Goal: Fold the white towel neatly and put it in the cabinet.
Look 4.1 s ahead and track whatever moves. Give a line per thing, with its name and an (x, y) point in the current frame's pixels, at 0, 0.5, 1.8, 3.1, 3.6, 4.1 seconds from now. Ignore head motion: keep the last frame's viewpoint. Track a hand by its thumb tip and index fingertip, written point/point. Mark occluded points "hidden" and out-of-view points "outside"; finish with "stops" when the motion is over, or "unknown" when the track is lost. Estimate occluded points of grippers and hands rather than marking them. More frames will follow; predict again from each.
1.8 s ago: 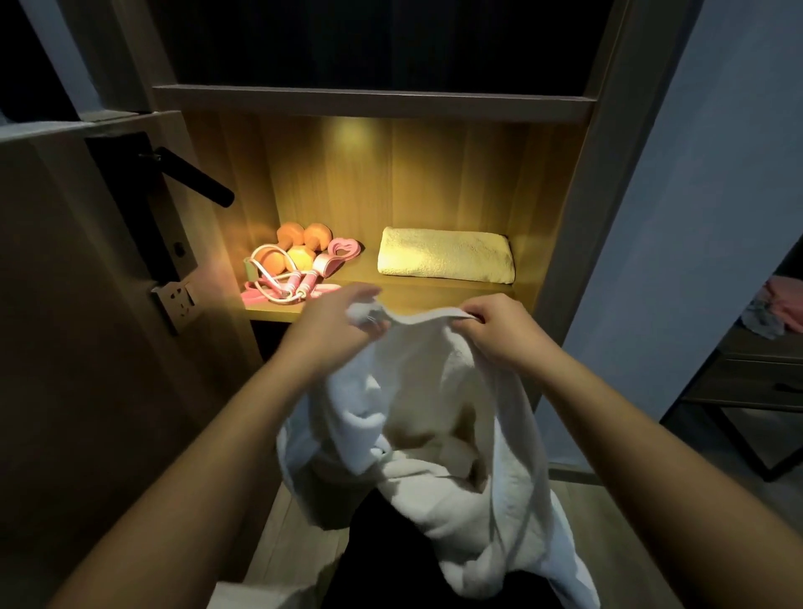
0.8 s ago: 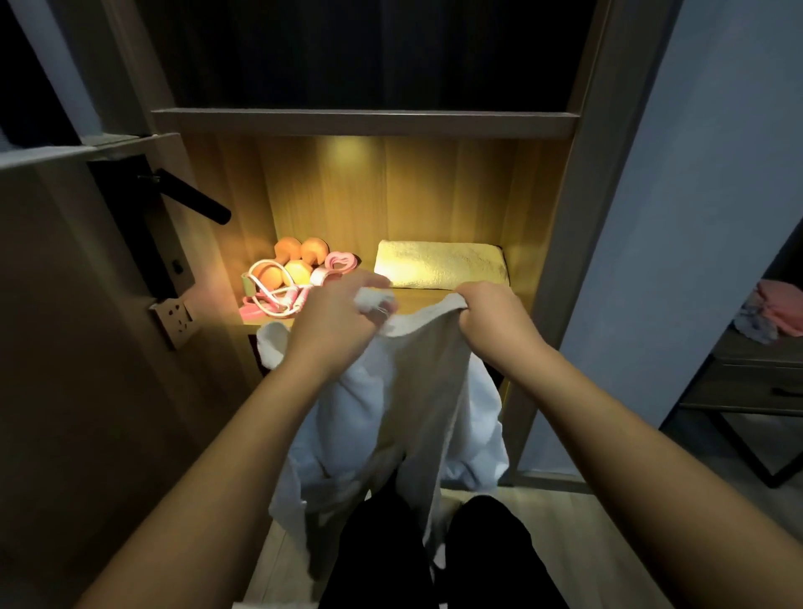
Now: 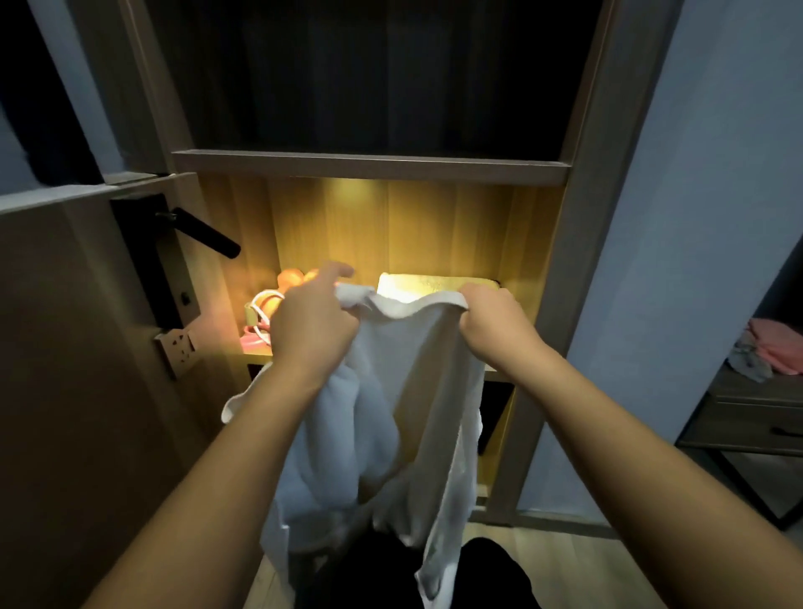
white towel: (383, 421) (392, 416) (410, 440) (384, 426) (430, 443) (437, 460)
left hand: (350, 301)/(352, 269) (358, 288)/(364, 284) (419, 329)/(431, 308) (351, 296)/(358, 302) (416, 273)/(410, 304) (434, 323)/(430, 332)
right hand: (479, 310)/(464, 316) (464, 299)/(448, 300) (459, 313)/(440, 314) (483, 310)/(446, 271) (476, 301)/(455, 295) (468, 321)/(450, 312)

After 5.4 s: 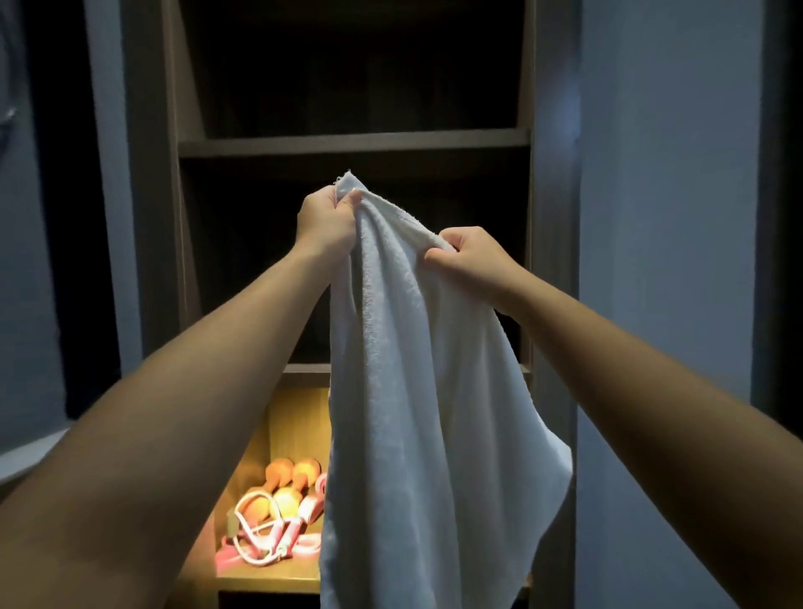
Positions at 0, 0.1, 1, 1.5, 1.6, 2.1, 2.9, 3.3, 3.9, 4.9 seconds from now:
white towel: (427, 421) (426, 420) outside outside outside outside outside outside outside outside
left hand: (357, 185)/(367, 204) (354, 172)/(366, 191) outside outside outside outside outside outside outside outside
right hand: (429, 258)/(443, 268) (427, 246)/(444, 256) outside outside outside outside outside outside outside (513, 545)/(514, 552)

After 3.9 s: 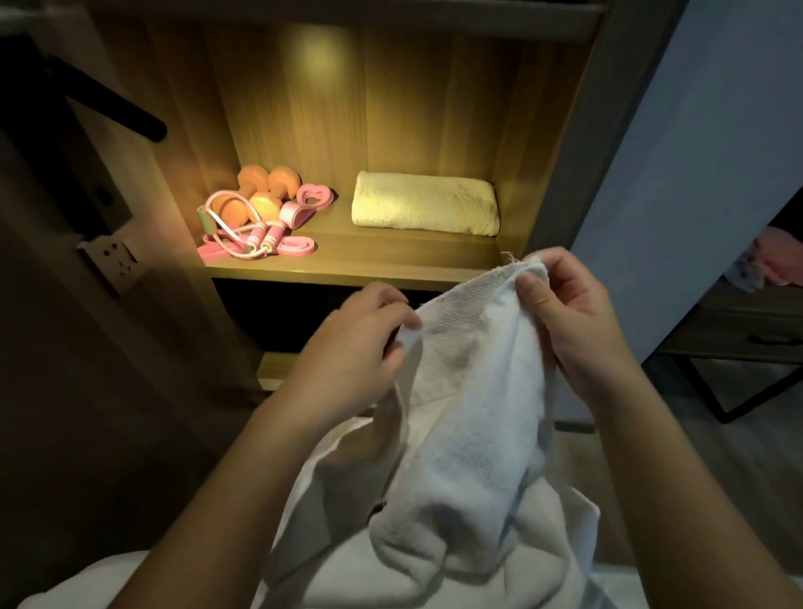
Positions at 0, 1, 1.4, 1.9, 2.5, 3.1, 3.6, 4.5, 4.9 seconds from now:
white towel: (445, 458) (446, 434) (444, 438) (420, 494) (419, 503) (417, 517) (403, 512) (405, 495) (440, 474)
left hand: (404, 339)/(425, 327) (402, 378)/(380, 377) (387, 357)/(360, 371) (422, 387)/(383, 384) (365, 422)/(342, 424) (355, 465)/(347, 457) (332, 454)/(315, 452) (301, 390)/(301, 404) (380, 340)/(389, 327)
right hand: (518, 272)/(514, 278) (537, 217)/(537, 224) (548, 230)/(550, 240) (420, 387)/(404, 364) (439, 398)/(445, 390) (435, 416)/(443, 409) (434, 417)/(444, 416) (430, 393)/(437, 350) (397, 359)/(384, 331)

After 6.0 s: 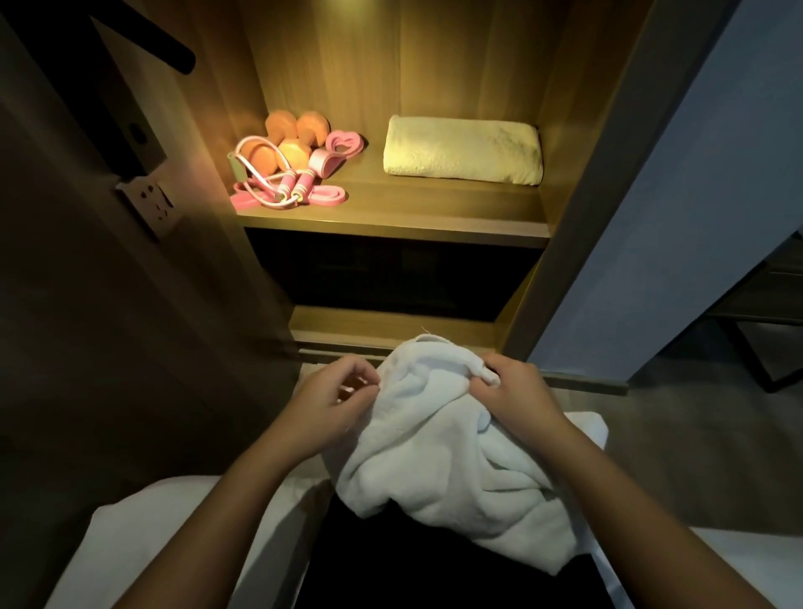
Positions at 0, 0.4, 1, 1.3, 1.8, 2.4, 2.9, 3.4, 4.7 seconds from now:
white towel: (452, 452) (459, 453) (450, 454) (449, 450) (453, 454) (447, 454) (442, 443) (464, 442) (467, 460)
left hand: (379, 386)/(384, 382) (420, 409)/(422, 427) (346, 358)/(362, 362) (343, 358)/(352, 342) (388, 409)/(386, 405) (356, 419)/(356, 414) (316, 349)/(320, 368) (392, 336)/(387, 353) (396, 399)/(393, 401)
right hand: (472, 376)/(469, 382) (476, 377)/(473, 386) (477, 380)/(472, 388) (481, 377)/(476, 385) (479, 379)/(475, 386) (475, 379)/(472, 384) (473, 376)/(471, 383) (472, 332)/(464, 292) (450, 367)/(453, 372)

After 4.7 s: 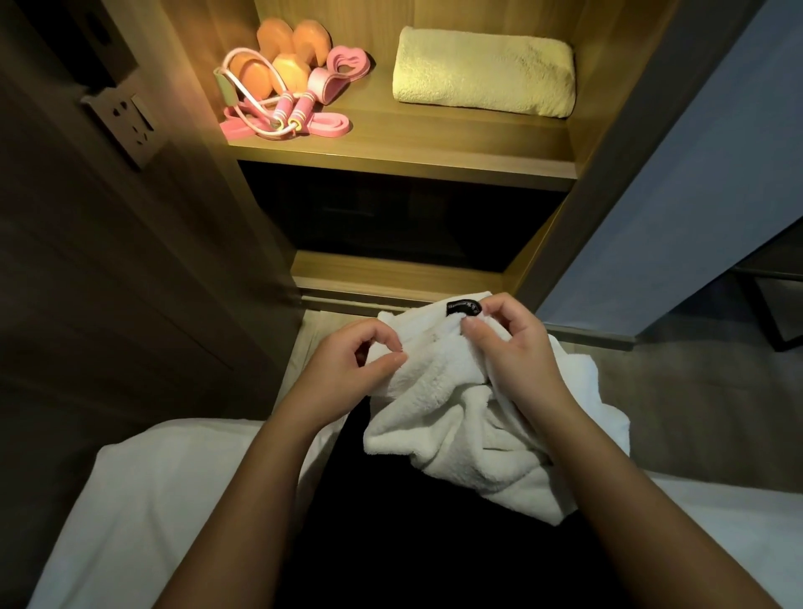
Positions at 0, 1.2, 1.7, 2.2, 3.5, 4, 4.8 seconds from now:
white towel: (477, 414) (478, 408) (487, 420) (514, 399) (505, 295) (479, 116) (459, 192)
left hand: (403, 350)/(400, 352) (392, 332)/(405, 311) (399, 334)/(404, 329) (389, 337)/(415, 350) (318, 61)/(334, 79) outside outside
right hand: (464, 318)/(467, 323) (415, 322)/(412, 343) (418, 327)/(423, 351) (415, 331)/(421, 358) (687, 54)/(683, 95) outside outside

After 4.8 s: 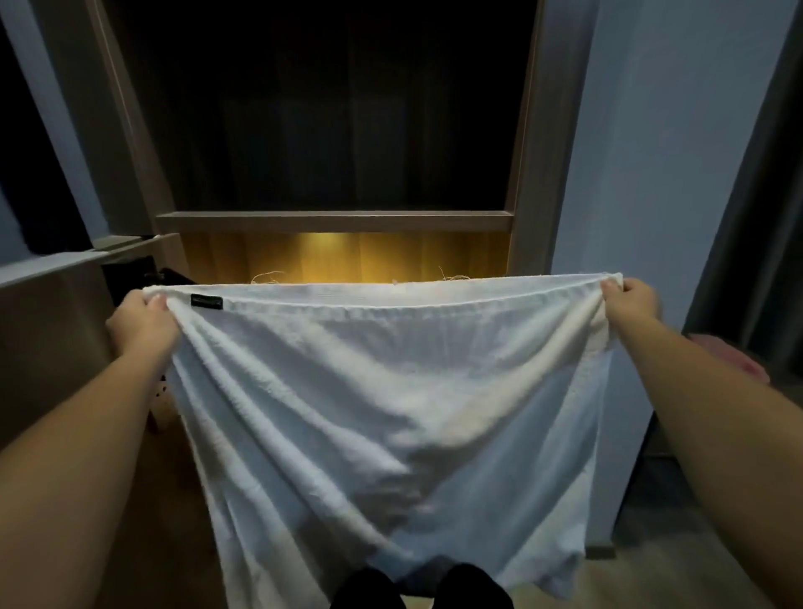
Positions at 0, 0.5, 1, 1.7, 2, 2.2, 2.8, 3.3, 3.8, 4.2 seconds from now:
white towel: (395, 427) (402, 420) (404, 457) (408, 424) (416, 420) (409, 423) (403, 428) (421, 401) (416, 445) (420, 453)
left hand: (154, 294)/(160, 306) (167, 286)/(164, 302) (238, 271)/(245, 278) (380, 355)/(372, 341) (327, 421)/(320, 429) (329, 438)/(330, 428) (261, 502)/(271, 504) (384, 500)/(371, 462) (277, 514)/(266, 527) (233, 555)/(230, 567)
right hand: (610, 283)/(605, 298) (608, 289)/(608, 298) (563, 292)/(558, 303) (403, 299)/(408, 311) (433, 276)/(439, 287) (428, 269)/(431, 277) (419, 272)/(422, 279) (421, 252)/(421, 254) (474, 274)/(474, 280) (505, 303)/(506, 311)

